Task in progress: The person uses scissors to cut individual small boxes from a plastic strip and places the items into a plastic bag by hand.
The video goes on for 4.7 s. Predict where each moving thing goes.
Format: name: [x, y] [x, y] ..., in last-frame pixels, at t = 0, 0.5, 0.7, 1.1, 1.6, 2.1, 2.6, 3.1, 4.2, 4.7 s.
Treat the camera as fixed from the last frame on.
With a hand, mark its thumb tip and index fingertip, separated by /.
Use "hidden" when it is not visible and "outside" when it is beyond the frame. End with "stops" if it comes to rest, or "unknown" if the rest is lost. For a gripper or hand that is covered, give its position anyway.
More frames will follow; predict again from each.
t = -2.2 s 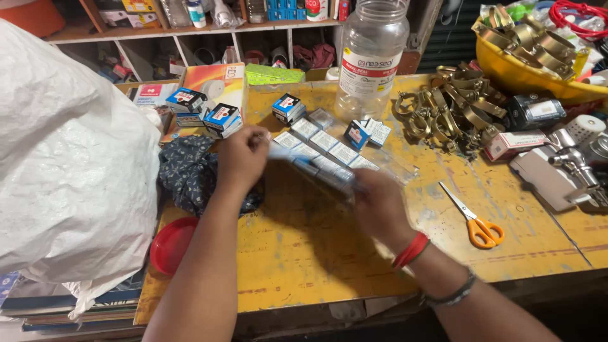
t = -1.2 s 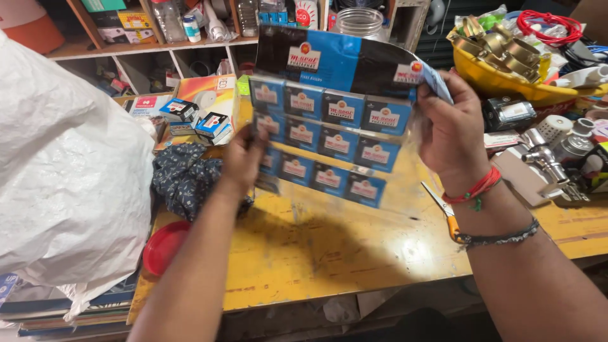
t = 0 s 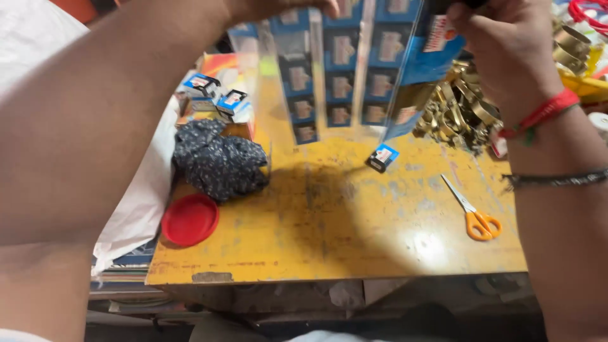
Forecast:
clear plastic strip of small boxes with header card: [342, 66] [326, 69] [323, 72] [335, 99] [326, 158] [329, 140] [329, 143] [329, 134] stops
orange-handled scissors: [472, 212] [472, 212] [472, 212] [472, 212] [472, 212] [472, 212] [472, 196] [436, 212] [370, 242] [365, 245]
small blue and white box: hidden hidden hidden hidden hidden hidden [307, 208] [336, 197] stops
small blue and white box: hidden hidden hidden hidden hidden hidden [330, 190] [347, 175] stops
small blue and black box: [383, 158] [383, 158] [383, 158] [383, 158] [386, 140] [353, 93] [353, 93] hidden hidden hidden
right hand: [448, 12]/[450, 9] [436, 14]/[434, 12] [430, 27]/[434, 27] [417, 104]/[408, 97] [384, 160]/[385, 140] [428, 149]/[433, 147] [480, 212]/[487, 205] [454, 240]/[448, 219] [382, 263]/[386, 252] [374, 266]/[381, 258]

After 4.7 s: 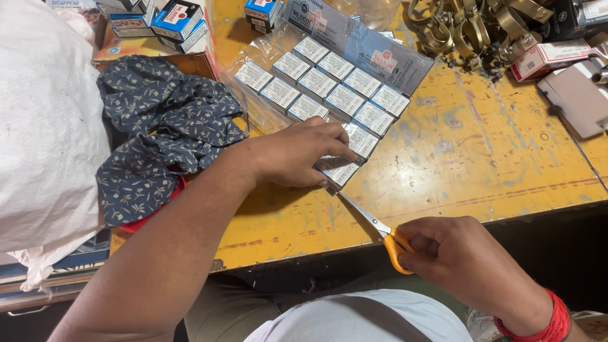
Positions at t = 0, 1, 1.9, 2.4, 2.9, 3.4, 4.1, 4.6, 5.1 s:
orange-handled scissors: [386, 232] [392, 221] [391, 216] [401, 226] [393, 236] [381, 235] [391, 217] [400, 217] [422, 212]
left hand: [322, 186]/[353, 161] [336, 175]/[341, 163] [329, 183]/[342, 163] [329, 200]/[348, 166] [325, 197]/[348, 160] [326, 198]/[350, 162] [329, 183]/[348, 164] [349, 193]/[333, 174] [353, 189]/[342, 187]
right hand: [397, 253]/[401, 240] [400, 245]/[408, 215] [407, 241]/[411, 217] [422, 252]/[426, 227] [407, 259]/[411, 243] [403, 262]/[393, 247] [416, 246]/[411, 219] [414, 246]/[411, 222] [419, 245]/[414, 223]

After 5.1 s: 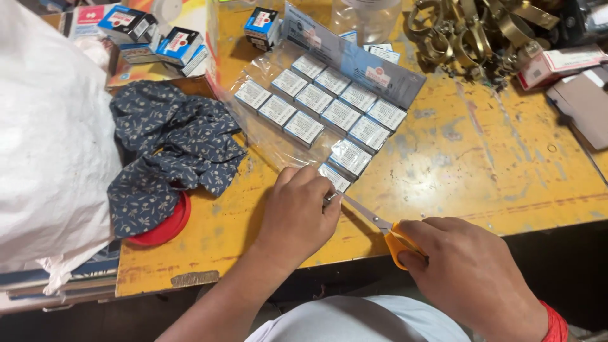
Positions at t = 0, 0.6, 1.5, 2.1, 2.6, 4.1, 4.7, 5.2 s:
orange-handled scissors: [387, 228] [390, 225] [387, 221] [385, 220] [384, 224] [375, 234] [371, 221] [372, 216]
small blue and white box: [333, 180] [332, 179] [334, 176] [332, 177] [327, 187] [322, 187] stops
left hand: [339, 200]/[329, 197] [339, 198]/[327, 196] [340, 196]/[334, 203] [340, 195]/[332, 204] [333, 207]/[314, 183] [328, 207]/[311, 179] stops
right hand: [404, 257]/[401, 234] [410, 251]/[407, 228] [404, 249]/[404, 232] [401, 249]/[403, 231] [401, 252]/[401, 234] [392, 262]/[392, 240] [388, 249]/[389, 221] [390, 245]/[391, 222]

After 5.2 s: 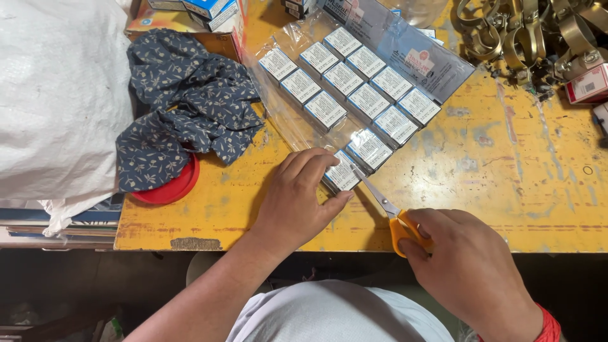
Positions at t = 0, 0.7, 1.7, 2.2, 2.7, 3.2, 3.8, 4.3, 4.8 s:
orange-handled scissors: [393, 212] [384, 213] [384, 204] [361, 215] [370, 219] [437, 230] [457, 182] [457, 182] [489, 201]
small blue and white box: [343, 173] [340, 173] [342, 173] [341, 170] [347, 170] [343, 177] [343, 177] [372, 205] [421, 78]
left hand: [347, 195]/[332, 160] [346, 196]/[332, 159] [347, 202]/[331, 149] [341, 200]/[329, 146] [348, 215]/[331, 149] [354, 216]/[322, 152] [348, 217]/[325, 161] [328, 202]/[328, 170] [321, 196]/[310, 191]
right hand: [406, 245]/[411, 221] [398, 236]/[404, 210] [400, 226]/[396, 197] [386, 231]/[369, 214] [393, 243]/[386, 225] [466, 265]/[470, 246] [403, 203]/[406, 185] [380, 227]/[392, 205] [462, 195]/[470, 187]

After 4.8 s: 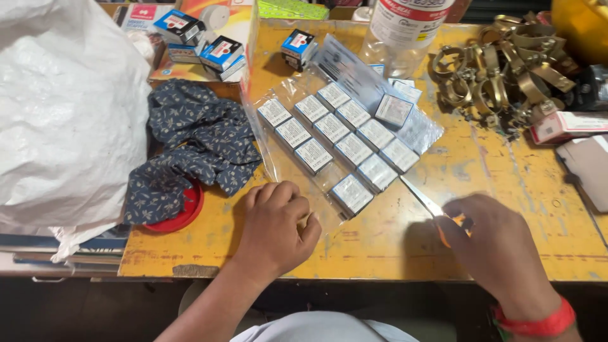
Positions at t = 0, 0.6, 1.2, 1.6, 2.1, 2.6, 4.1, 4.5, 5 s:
orange-handled scissors: [438, 213] [458, 229] [406, 256] [399, 258] [388, 263] [383, 273] [375, 251] [389, 250] [379, 242]
left hand: [314, 220]/[304, 216] [355, 220]/[347, 198] [351, 218]/[345, 198] [334, 207]/[343, 197] [330, 205]/[343, 196] [331, 206]/[344, 197] [339, 213]/[337, 205] [338, 223]/[329, 204] [339, 225]/[330, 214]
right hand: [438, 218]/[445, 211] [456, 246]/[470, 245] [421, 288]/[422, 266] [411, 290]/[414, 269] [402, 295]/[405, 277] [408, 304]/[388, 290] [405, 282]/[381, 284] [413, 277]/[406, 259] [373, 276]/[385, 236]

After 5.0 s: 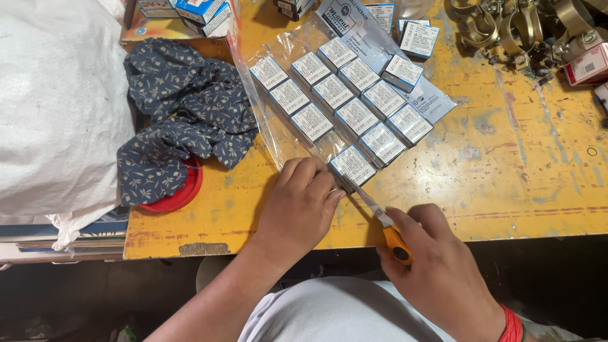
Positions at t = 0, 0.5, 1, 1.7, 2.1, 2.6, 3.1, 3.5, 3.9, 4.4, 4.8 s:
orange-handled scissors: [387, 222] [373, 208] [376, 196] [408, 192] [421, 211] [422, 192] [406, 206] [418, 184] [478, 182] [464, 174] [440, 195]
small blue and white box: [352, 167] [351, 167] [351, 169] [351, 169] [355, 171] [357, 172] [355, 169] [359, 173] [396, 212] [398, 143] [380, 39]
left hand: [340, 196]/[330, 184] [339, 196]/[329, 183] [337, 196]/[334, 168] [337, 199]/[334, 169] [353, 209]/[338, 157] [354, 211]/[339, 162] [354, 210]/[340, 166] [359, 211]/[339, 165] [369, 223]/[340, 168] [405, 169]/[404, 149] [386, 179]/[381, 138]
right hand: [379, 248]/[392, 206] [373, 245]/[376, 196] [378, 234]/[379, 191] [430, 196]/[416, 193] [430, 236]/[423, 207] [438, 208]/[426, 188] [413, 245]/[414, 207] [418, 190]/[412, 178] [485, 194]/[475, 192] [500, 178]/[472, 173] [456, 212]/[450, 192]

